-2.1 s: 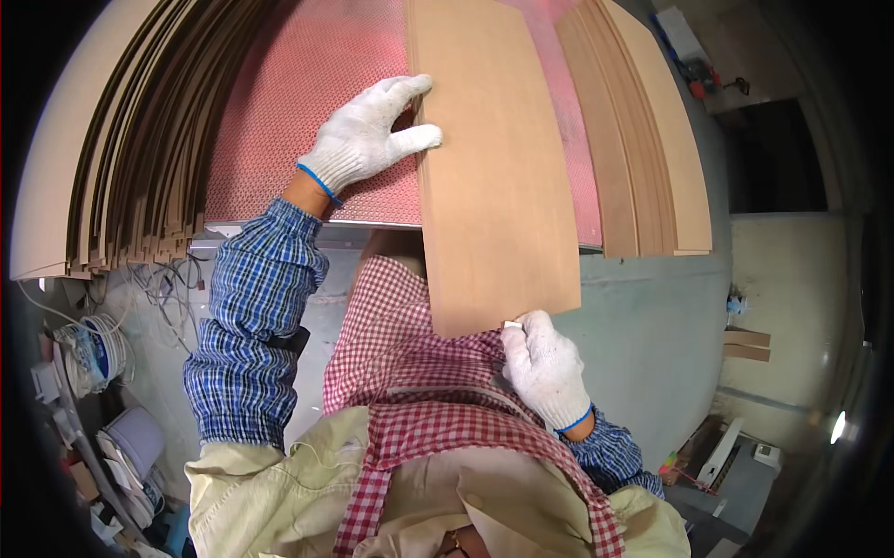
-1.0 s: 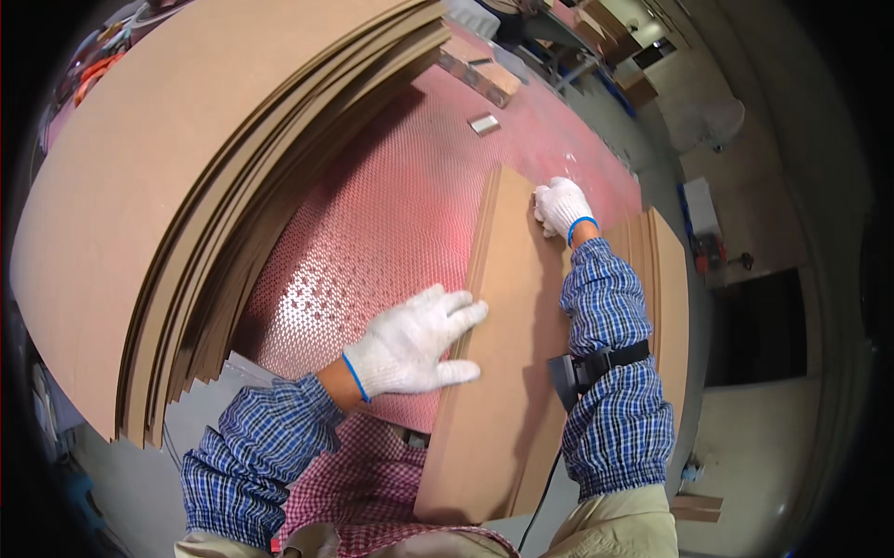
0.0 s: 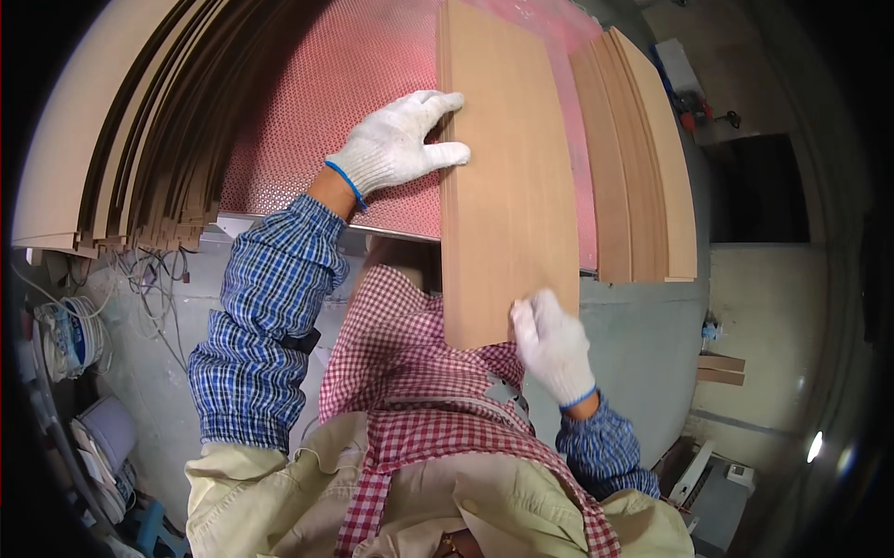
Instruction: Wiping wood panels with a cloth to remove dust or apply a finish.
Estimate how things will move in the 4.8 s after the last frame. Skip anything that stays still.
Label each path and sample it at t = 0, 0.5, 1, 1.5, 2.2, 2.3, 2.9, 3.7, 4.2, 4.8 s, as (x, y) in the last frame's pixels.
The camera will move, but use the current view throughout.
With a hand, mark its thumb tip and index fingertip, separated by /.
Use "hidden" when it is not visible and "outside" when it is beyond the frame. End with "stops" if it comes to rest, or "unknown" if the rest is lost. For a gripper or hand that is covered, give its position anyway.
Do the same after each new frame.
thin wood panel: (513, 165) (513, 165) (513, 165) (513, 165) (513, 165) (513, 165) (513, 165) (489, 157) (470, 152) (395, 33)
small white sanding pad: (515, 306) (502, 343) (491, 241) (476, 49) (472, 110) (474, 125) hidden hidden hidden (568, 317)
left hand: (461, 152)/(452, 100) (459, 149)/(449, 98) (458, 157)/(450, 102) (466, 174)/(456, 115) (454, 153)/(451, 109) (453, 149)/(449, 106) (382, 266)/(381, 248) (396, 287)/(387, 287) (392, 274)/(384, 277) (92, 202)/(119, 174)
right hand: (517, 308)/(532, 316) (496, 348)/(505, 355) (493, 236)/(508, 243) (480, 43)/(482, 58) (482, 91)/(491, 105) (484, 113)/(495, 125) (548, 332)/(548, 330) (541, 317)/(553, 305) (533, 325)/(538, 313) (573, 319)/(564, 318)

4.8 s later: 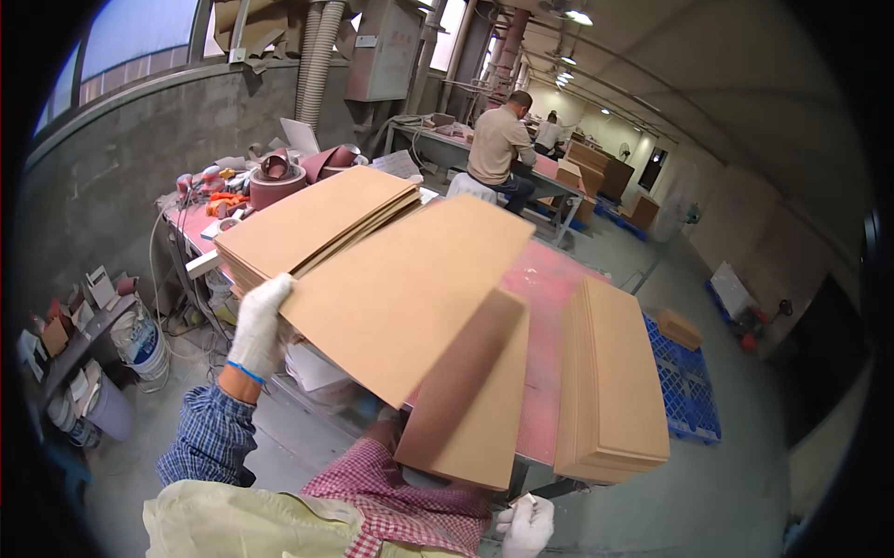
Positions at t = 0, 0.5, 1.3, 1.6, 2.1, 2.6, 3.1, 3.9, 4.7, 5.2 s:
thin wood panel: (408, 286) (303, 215) (317, 217) stops
small white sanding pad: (524, 499) (532, 474) (529, 461) (524, 456) (513, 455) (524, 455) (523, 452) (525, 436) (526, 439) (520, 441)
left hand: (282, 279)/(291, 282) (204, 220)/(210, 229) (198, 226)/(195, 245) (192, 223)/(186, 242) (185, 227)/(179, 245) (243, 460)/(243, 469) (295, 489)/(292, 495) (300, 465)/(298, 471) (293, 459)/(292, 465) (274, 462)/(270, 457)
right hand: (527, 501)/(521, 502) (531, 477)/(526, 480) (529, 464)/(524, 464) (525, 455)/(519, 459) (512, 455)/(511, 457) (524, 453)/(520, 457) (522, 450)/(520, 452) (524, 433)/(521, 440) (524, 436)/(524, 444) (520, 440)/(518, 445)

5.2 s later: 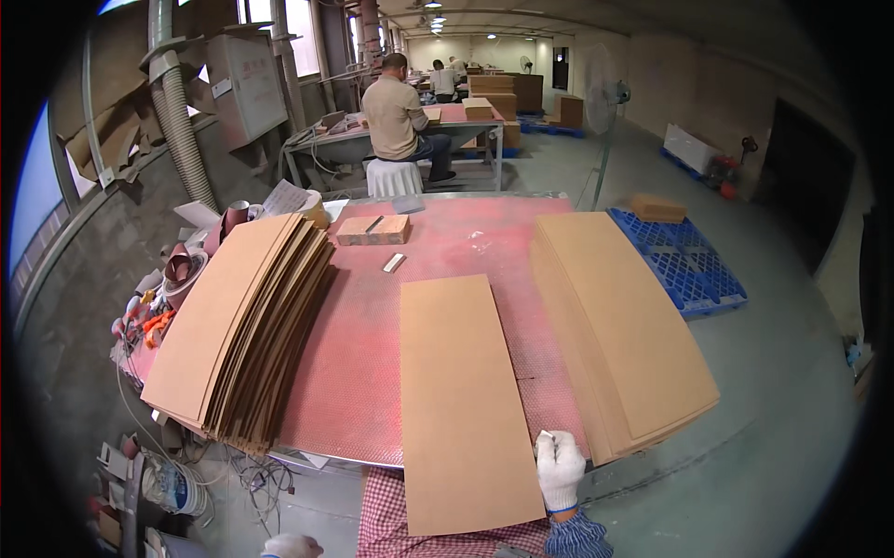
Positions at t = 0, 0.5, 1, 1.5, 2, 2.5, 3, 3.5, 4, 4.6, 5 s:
thin wood panel: (461, 399) (461, 399) (468, 397) (461, 396) (461, 398) (433, 405) (424, 404) (430, 409) (430, 409) (437, 398) (440, 392)
small white sanding pad: (545, 437) (538, 428) (525, 376) (505, 380) (522, 451) (487, 462) (492, 431) (529, 287) (516, 335) (502, 378) (536, 415)
left hand: (328, 547)/(324, 542) (391, 356)/(381, 347) (413, 326)/(410, 332) (406, 327)/(402, 334) (418, 488)/(420, 479) (379, 490)/(381, 480) (372, 503)/(374, 480) (553, 544)/(553, 520) (594, 512)/(576, 541) (398, 486)/(398, 475) (414, 473)/(418, 467)
right hand: (544, 437)/(545, 441) (541, 423)/(540, 420) (527, 366)/(523, 360) (507, 370)/(503, 365) (532, 440)/(530, 432) (491, 452)/(497, 437) (496, 419)/(489, 414) (537, 279)/(523, 288) (438, 358)/(455, 358) (500, 373)/(504, 386) (533, 416)/(537, 422)

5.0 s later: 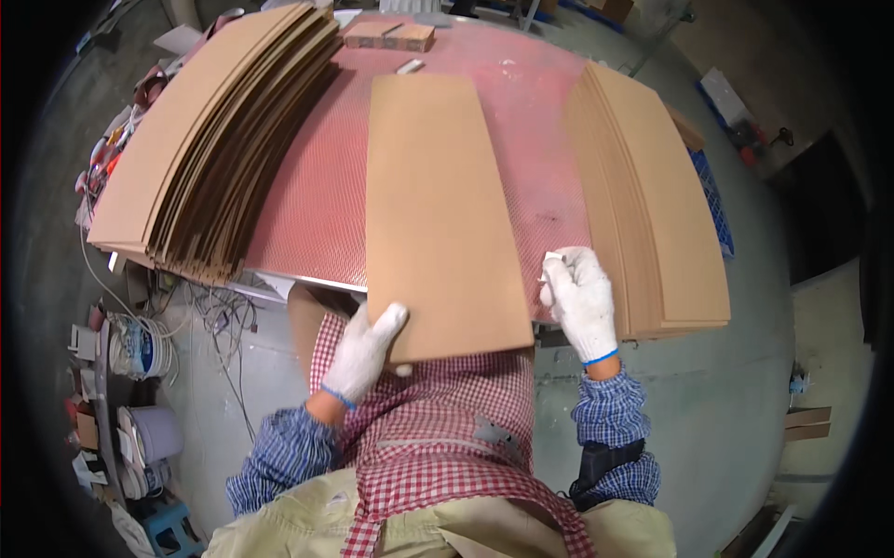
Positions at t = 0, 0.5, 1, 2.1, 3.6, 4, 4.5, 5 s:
thin wood panel: (437, 212) (457, 212) stops
small white sanding pad: (552, 259) (520, 333) (518, 300) (479, 83) (505, 354) (478, 182) (467, 86) (476, 145)
left hand: (399, 307)/(400, 301) (353, 175)/(337, 157) (379, 160)/(375, 134) (395, 198)/(391, 170) (386, 179)/(384, 155) (388, 190)/(384, 163) (395, 197)/(393, 169) (393, 185)/(390, 161)
right hand: (550, 260)/(549, 269) (521, 328)/(527, 336) (515, 297)/(531, 301) (477, 81)/(488, 83) (503, 353)/(518, 358) (476, 173)/(493, 176) (466, 82)/(473, 88) (477, 134)/(491, 139)

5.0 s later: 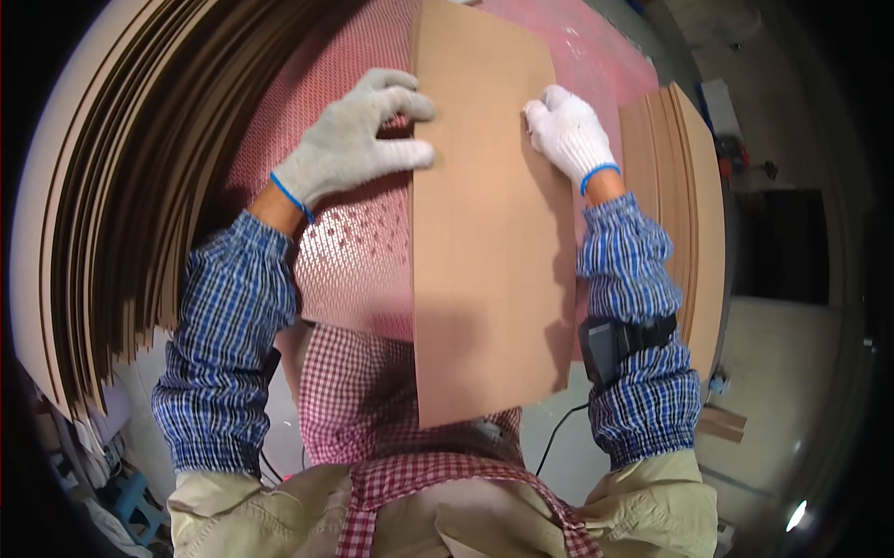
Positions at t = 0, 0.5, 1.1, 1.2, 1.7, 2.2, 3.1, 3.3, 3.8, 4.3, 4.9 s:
small white sanding pad: (527, 116) (528, 387) (513, 361) (509, 318) (508, 72) (506, 29) (510, 405) (495, 403) (495, 244) (493, 33) (493, 65)
left hand: (429, 154)/(425, 114) (417, 137)/(415, 101) (420, 139)/(418, 103) (421, 145)/(420, 107) (430, 161)/(432, 120) (440, 166)/(440, 124) (422, 136)/(421, 101) (426, 135)/(424, 101) (427, 149)/(424, 111) (438, 160)/(437, 119) (434, 150)/(435, 112)
right hand: (536, 106)/(544, 114) (527, 387)/(535, 388) (510, 361)/(521, 363) (513, 316)/(526, 320) (513, 62)/(524, 70) (513, 28)/(522, 33) (507, 406)/(516, 407) (491, 407)/(501, 408) (495, 239)/(509, 249) (492, 29)/(499, 42) (493, 54)/(504, 65)

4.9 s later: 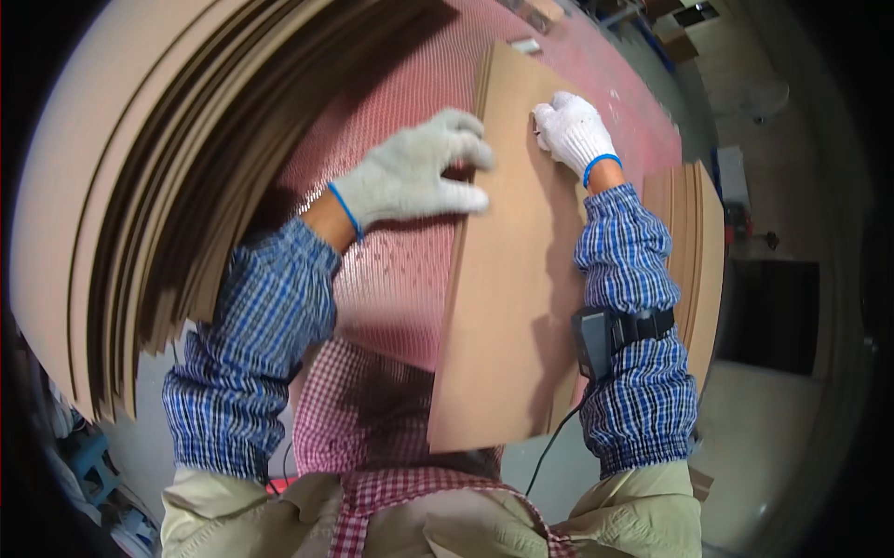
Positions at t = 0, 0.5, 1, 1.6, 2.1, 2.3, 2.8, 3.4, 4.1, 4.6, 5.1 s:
thin wood panel: (518, 237) (518, 237) (518, 237) (518, 237) (518, 237) (518, 237) (518, 237) (518, 237) (500, 224) (478, 214) (369, 65)
small white sanding pad: (535, 121) (491, 408) (472, 435) (511, 189) (529, 43) (527, 45) (491, 299) hidden hidden hidden hidden
left hand: (474, 202)/(480, 164) (473, 182)/(473, 143) (478, 188)/(483, 145) (475, 194)/(474, 153) (483, 210)/(480, 166) (483, 210)/(481, 166) (477, 184)/(477, 148) (407, 320)/(401, 306) (402, 307)/(394, 311) (393, 298)/(386, 303) (112, 192)/(123, 195)
right hand: (538, 112)/(544, 122) (492, 410)/(504, 412) (468, 437)/(477, 439) (515, 178)/(525, 190) (525, 52)/(530, 65) (525, 53)/(530, 65) (497, 296)/(513, 303) (554, 394)/(555, 399) (541, 386)/(552, 377) (501, 385)/(512, 388) (532, 388)/(523, 388)

